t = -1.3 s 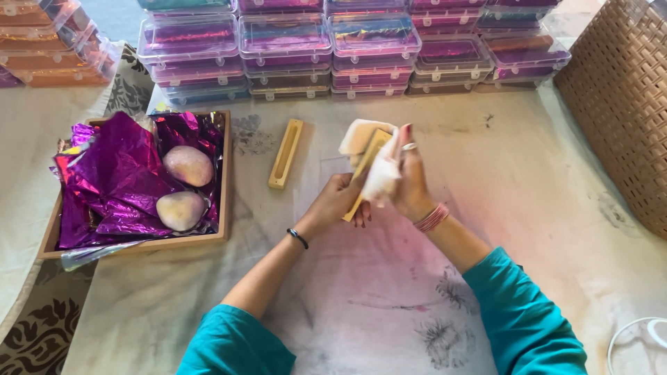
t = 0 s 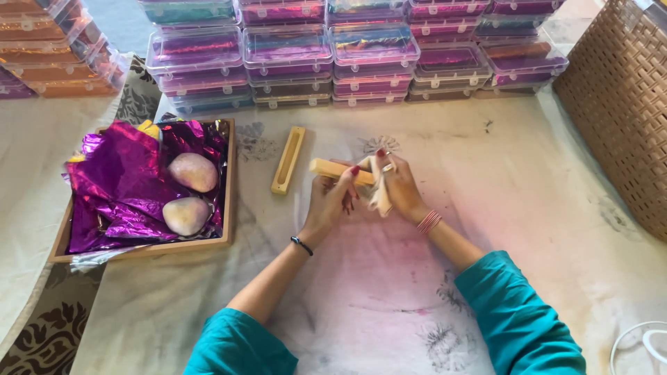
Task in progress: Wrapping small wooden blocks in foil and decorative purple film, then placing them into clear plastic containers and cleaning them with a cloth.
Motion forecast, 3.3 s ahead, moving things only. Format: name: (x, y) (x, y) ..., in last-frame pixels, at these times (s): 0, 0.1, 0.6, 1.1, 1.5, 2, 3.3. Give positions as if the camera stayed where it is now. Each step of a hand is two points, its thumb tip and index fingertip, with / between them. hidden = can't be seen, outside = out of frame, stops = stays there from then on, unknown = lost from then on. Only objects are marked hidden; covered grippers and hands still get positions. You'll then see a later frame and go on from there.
light wooden block: (342, 172) (351, 177) (347, 186) (280, 150) (284, 157) (353, 172) (354, 168)
grooved light wooden block: (288, 159) (288, 159) (288, 159) (295, 152) (297, 158) (353, 179) (354, 177)
cream cleaning cloth: (379, 185) (387, 176) (425, 150) (456, 148) (451, 151) stops
left hand: (353, 170)/(358, 173) (364, 177)/(366, 173) (370, 187)/(366, 181) (293, 150)/(277, 136) (307, 160)/(297, 135) (346, 185)/(347, 157) (256, 144)/(224, 103)
right hand: (378, 155)/(368, 166) (390, 146)/(374, 160) (425, 133)/(430, 132) (404, 142)/(419, 125) (374, 171)/(376, 158) (366, 186)/(366, 161) (378, 178)/(381, 159)

